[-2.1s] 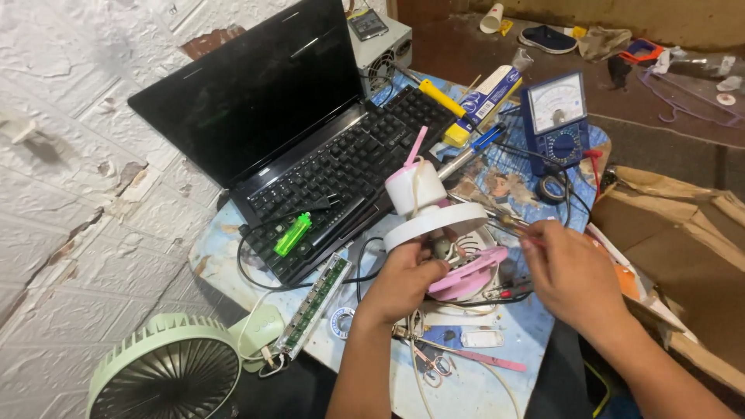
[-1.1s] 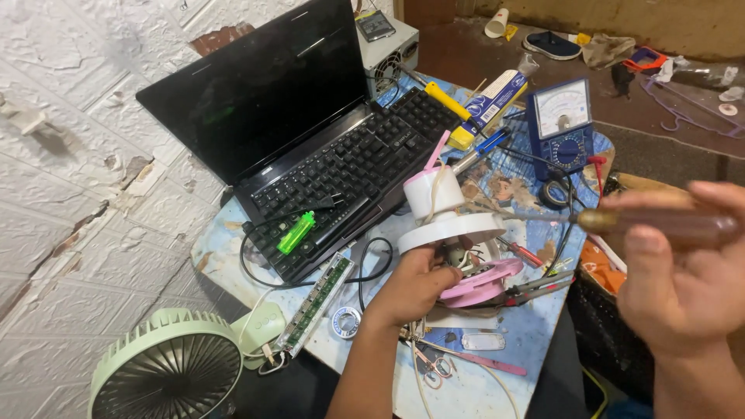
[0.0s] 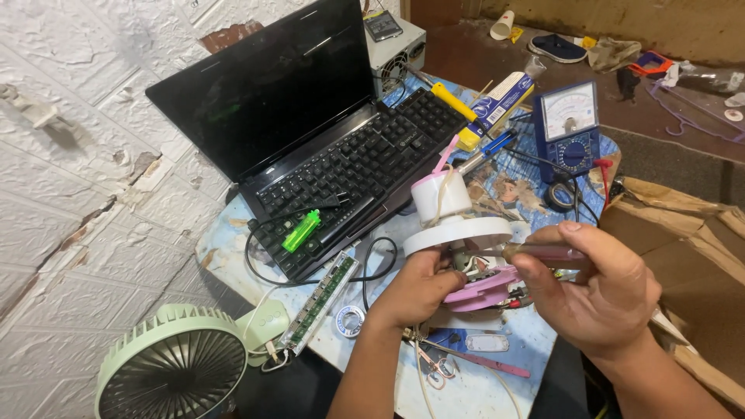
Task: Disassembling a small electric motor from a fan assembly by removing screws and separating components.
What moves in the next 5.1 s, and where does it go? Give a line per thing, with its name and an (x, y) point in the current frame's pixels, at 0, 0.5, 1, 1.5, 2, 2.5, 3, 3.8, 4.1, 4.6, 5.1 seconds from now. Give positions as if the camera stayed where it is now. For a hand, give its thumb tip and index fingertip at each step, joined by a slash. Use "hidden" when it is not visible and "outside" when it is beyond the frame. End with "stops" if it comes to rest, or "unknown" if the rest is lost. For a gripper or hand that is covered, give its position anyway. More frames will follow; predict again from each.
pink round fan motor: (480, 287) (479, 288) (485, 296) (478, 289) (483, 290) (486, 292) (481, 295) (487, 296) (475, 305) (481, 299) (482, 294)
brown-handled screwdriver: (540, 251) (531, 250) (527, 260) (520, 281) (572, 255) (512, 241) hidden hidden hidden hidden (538, 259)
left hand: (463, 277)/(478, 253) (460, 279)/(477, 256) (474, 282)/(485, 261) (470, 273)/(484, 250) (471, 275)/(483, 264) (477, 278)/(489, 260) (484, 285)/(492, 280) (480, 284)/(497, 256) (487, 279)/(503, 260) (481, 280)/(498, 247) (483, 274)/(490, 255)
right hand: (523, 262)/(571, 231) (533, 257)/(544, 232) (608, 301)/(562, 296) (633, 265)/(541, 254) (635, 214)/(550, 228) (608, 218)/(531, 258) (582, 231)/(512, 239) (568, 254)/(517, 245) (481, 295)/(478, 258) (526, 286)/(480, 259) (496, 269)/(502, 215)

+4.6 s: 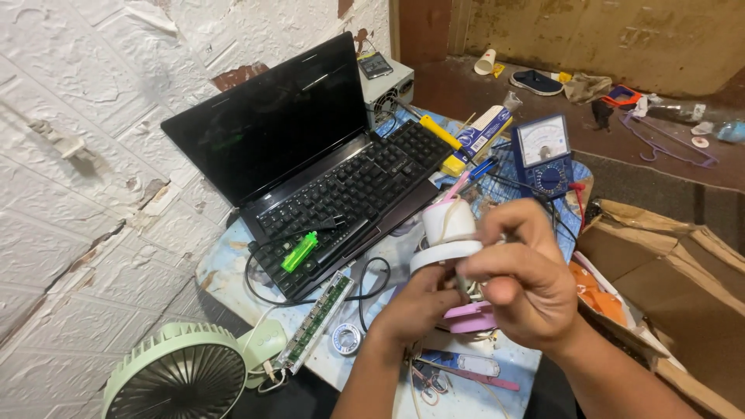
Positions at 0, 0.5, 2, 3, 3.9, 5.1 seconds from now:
brown-handled screwdriver: hidden (489, 257) (488, 274) (486, 270) (501, 262) (522, 233)
left hand: (469, 297)/(484, 266) (470, 291)/(477, 274) (469, 292)/(478, 273) (461, 291)/(473, 269) (461, 292)/(476, 260) (463, 281)/(479, 272)
right hand: (500, 294)/(462, 273) (477, 282)/(481, 234) (475, 296)/(467, 255) (477, 285)/(476, 263) (516, 271)/(508, 243) (554, 226)/(553, 197)

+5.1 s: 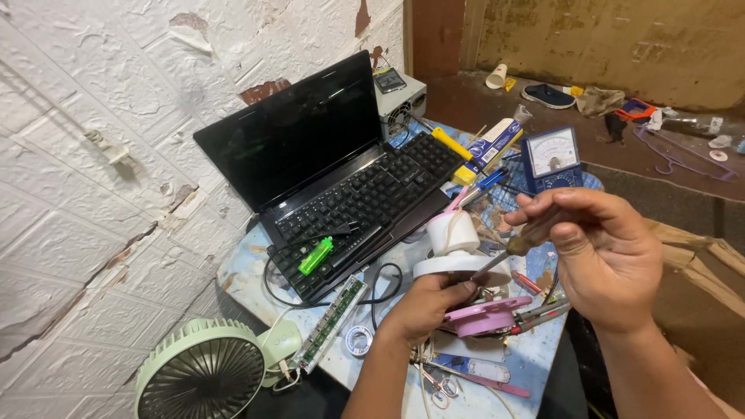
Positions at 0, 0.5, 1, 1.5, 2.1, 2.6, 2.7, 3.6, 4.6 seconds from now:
white fan housing with pink hanger: (456, 249) (455, 249) (449, 247) (442, 243) (432, 236) (399, 228) (398, 227) (403, 234) (436, 237)
pink round fan motor: (483, 314) (483, 311) (477, 311) (476, 307) (465, 298) (434, 272) (433, 272) (455, 270) (497, 267)
brown-handled screwdriver: (531, 236) (598, 214) (492, 249) (488, 254) (526, 236) (504, 228) (499, 226) (481, 219) (481, 208)
left hand: (474, 286)/(490, 277) (470, 279)/(480, 289) (468, 277)/(478, 270) (467, 279)/(475, 269) (450, 271)/(454, 263) (406, 243)/(421, 240) (407, 246)/(422, 239) (448, 261)/(439, 236) (465, 276)/(461, 252)
right hand: (561, 229)/(560, 202) (611, 215)/(615, 185) (494, 284)/(472, 277) (477, 276)/(465, 274) (496, 274)/(484, 261) (479, 292)/(478, 287) (484, 278)/(480, 270) (491, 228)/(484, 206) (468, 295)/(519, 215)

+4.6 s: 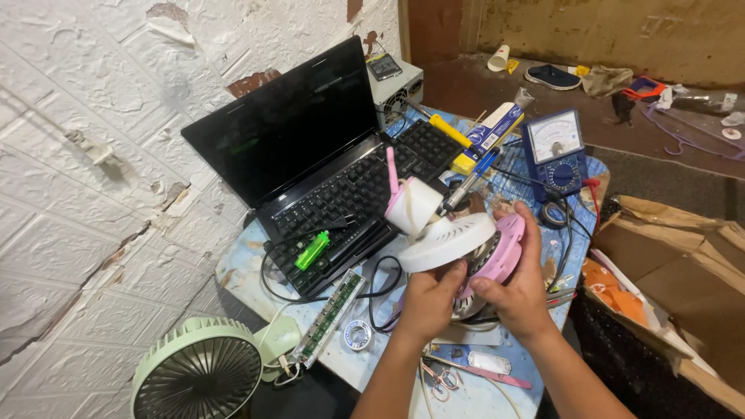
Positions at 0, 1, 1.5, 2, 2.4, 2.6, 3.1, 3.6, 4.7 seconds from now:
white fan housing with pink hanger: (434, 228) (436, 220) (441, 227) (439, 229) (434, 232) (433, 232) (389, 215) (389, 226) (410, 230)
pink round fan motor: (496, 257) (494, 255) (494, 261) (493, 261) (488, 263) (488, 263) (502, 266) (512, 276) (543, 279)
left hand: (464, 267)/(460, 243) (423, 262)/(428, 248) (395, 276)/(401, 263) (390, 278)/(395, 266) (434, 231)/(439, 221) (433, 226)/(438, 216) (417, 216)/(433, 208) (415, 223)/(430, 222) (442, 236)/(445, 220)
right hand: (466, 286)/(518, 203) (463, 287)/(521, 206) (489, 303)/(529, 213) (499, 264)/(494, 209) (497, 260)/(497, 217) (497, 263)/(500, 214) (519, 256)/(509, 220) (542, 284)/(508, 218) (581, 282)/(540, 225)

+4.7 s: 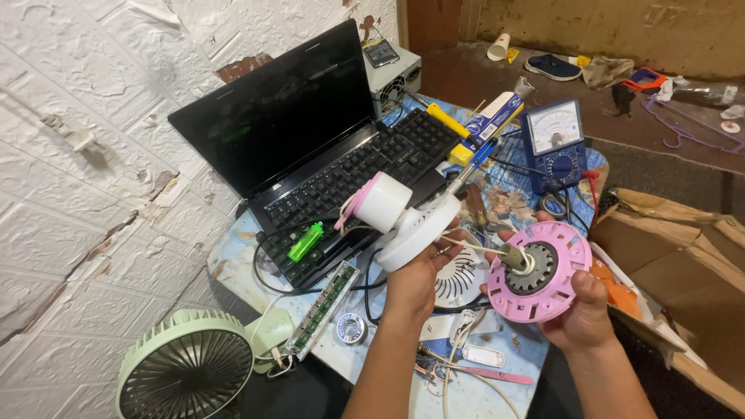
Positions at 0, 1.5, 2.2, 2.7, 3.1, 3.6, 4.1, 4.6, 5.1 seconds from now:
white fan housing with pink hanger: (404, 221) (381, 225) stops
pink round fan motor: (538, 271) (483, 267) (462, 266) (455, 276) (454, 276) (454, 276) (454, 276) (454, 294) (453, 301)
left hand: (437, 227)/(441, 210) (457, 279)/(455, 250) (433, 277)/(402, 244) (445, 287)/(441, 263) (442, 294)/(442, 289) (443, 298)/(442, 298) (446, 293)/(436, 285) (436, 301)/(435, 280) (435, 300)/(443, 286)
right hand: (577, 274)/(537, 217) (524, 244)/(486, 234) (510, 251)/(501, 227) (494, 265)/(492, 233) (487, 266)/(484, 238) (487, 267)/(486, 238) (488, 267)/(488, 240) (478, 299)/(495, 265) (472, 307)/(471, 286)

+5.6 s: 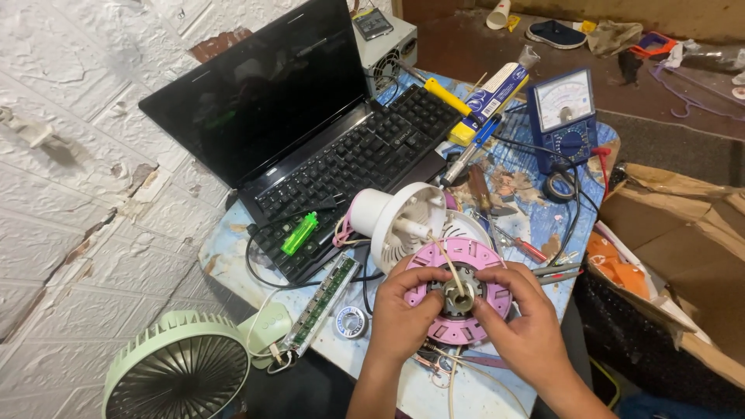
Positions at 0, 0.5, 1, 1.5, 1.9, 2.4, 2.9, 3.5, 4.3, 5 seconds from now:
pink round fan motor: (458, 291) (457, 294) (452, 318) (457, 325) (483, 328) (528, 284) (544, 287) (543, 292) (538, 297) (524, 282)
left hand: (439, 291)/(451, 278) (437, 293)/(449, 269) (430, 296)/(444, 292) (435, 299)/(450, 295) (459, 340)/(469, 305) (524, 305)/(509, 247) (544, 312)/(515, 240) (542, 314)/(510, 255) (548, 313)/(537, 272) (534, 297)/(522, 261)
right hand: (476, 300)/(477, 277) (475, 301)/(476, 280) (464, 335)/(475, 312) (469, 340)/(479, 318) (510, 315)/(507, 301) (560, 244)/(567, 222) (576, 223)/(574, 211) (583, 217)/(569, 214) (586, 222)/(568, 224) (506, 376)/(511, 348)

